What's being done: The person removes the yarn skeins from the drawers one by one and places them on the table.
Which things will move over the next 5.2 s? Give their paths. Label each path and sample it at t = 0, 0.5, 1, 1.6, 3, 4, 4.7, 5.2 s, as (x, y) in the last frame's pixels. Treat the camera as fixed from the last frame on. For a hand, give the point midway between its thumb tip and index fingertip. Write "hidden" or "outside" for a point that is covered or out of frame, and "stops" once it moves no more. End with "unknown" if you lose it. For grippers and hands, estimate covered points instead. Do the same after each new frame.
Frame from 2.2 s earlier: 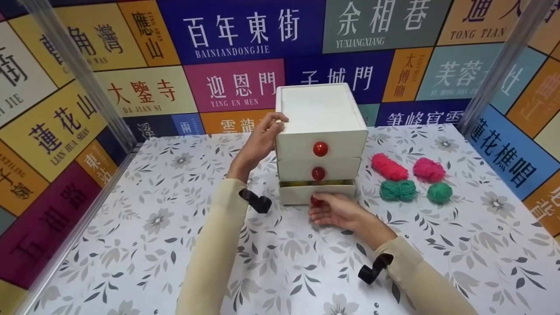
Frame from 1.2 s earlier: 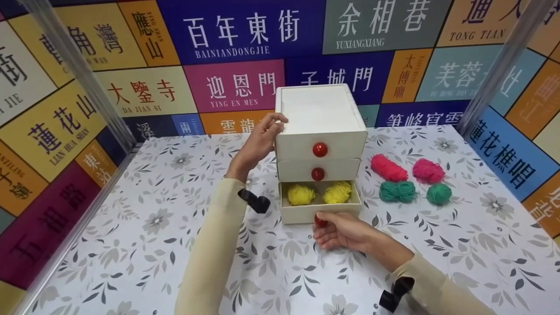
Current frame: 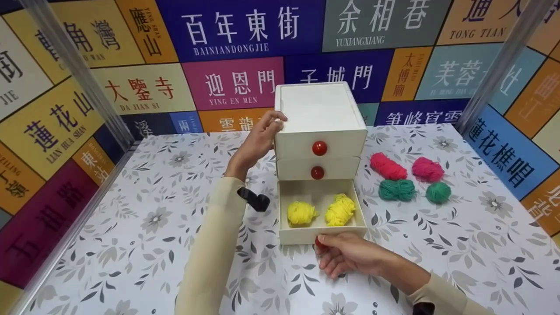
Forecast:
small round yellow yarn skein: (301, 213) (301, 213) (301, 213) (301, 213) (301, 224) (304, 216) (345, 203) (383, 196)
right hand: (321, 243) (323, 255) (325, 263) (324, 243) (297, 217) (303, 209) (344, 194) (381, 186)

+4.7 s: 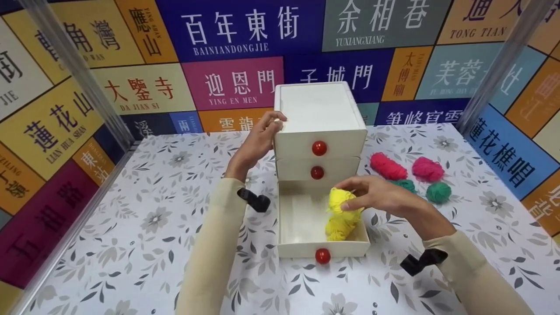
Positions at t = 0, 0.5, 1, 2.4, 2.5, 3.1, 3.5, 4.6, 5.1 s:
small round yellow yarn skein: (345, 203) (383, 196) (405, 204) (410, 211) stops
right hand: (344, 194) (382, 186) (403, 194) (402, 190) (396, 189) (363, 198) (346, 210) (337, 227) (340, 215)

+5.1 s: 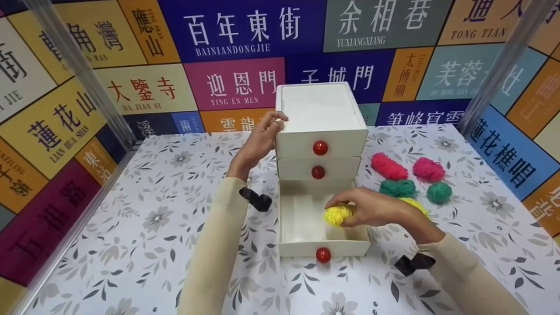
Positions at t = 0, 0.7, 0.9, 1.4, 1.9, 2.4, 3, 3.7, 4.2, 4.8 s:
long yellow yarn skein: (339, 215) (383, 196) (399, 193) (435, 195) (452, 207) (456, 214) (450, 218) stops
right hand: (341, 214) (379, 190) (397, 185) (429, 184) (450, 195) (458, 199) (452, 174) (391, 183) (359, 210) (345, 241)

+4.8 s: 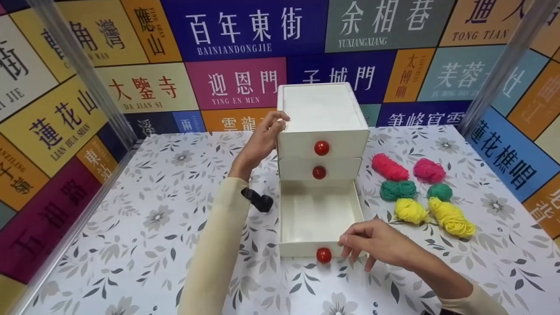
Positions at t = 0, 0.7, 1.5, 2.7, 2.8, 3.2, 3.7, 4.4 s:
white drawer with red knob: (323, 233) (323, 232) (323, 227) (322, 211) (322, 209) (320, 202) (319, 194) (318, 189)
right hand: (346, 241) (326, 259) (324, 248) (324, 223) (324, 220) (322, 209) (320, 198) (318, 193)

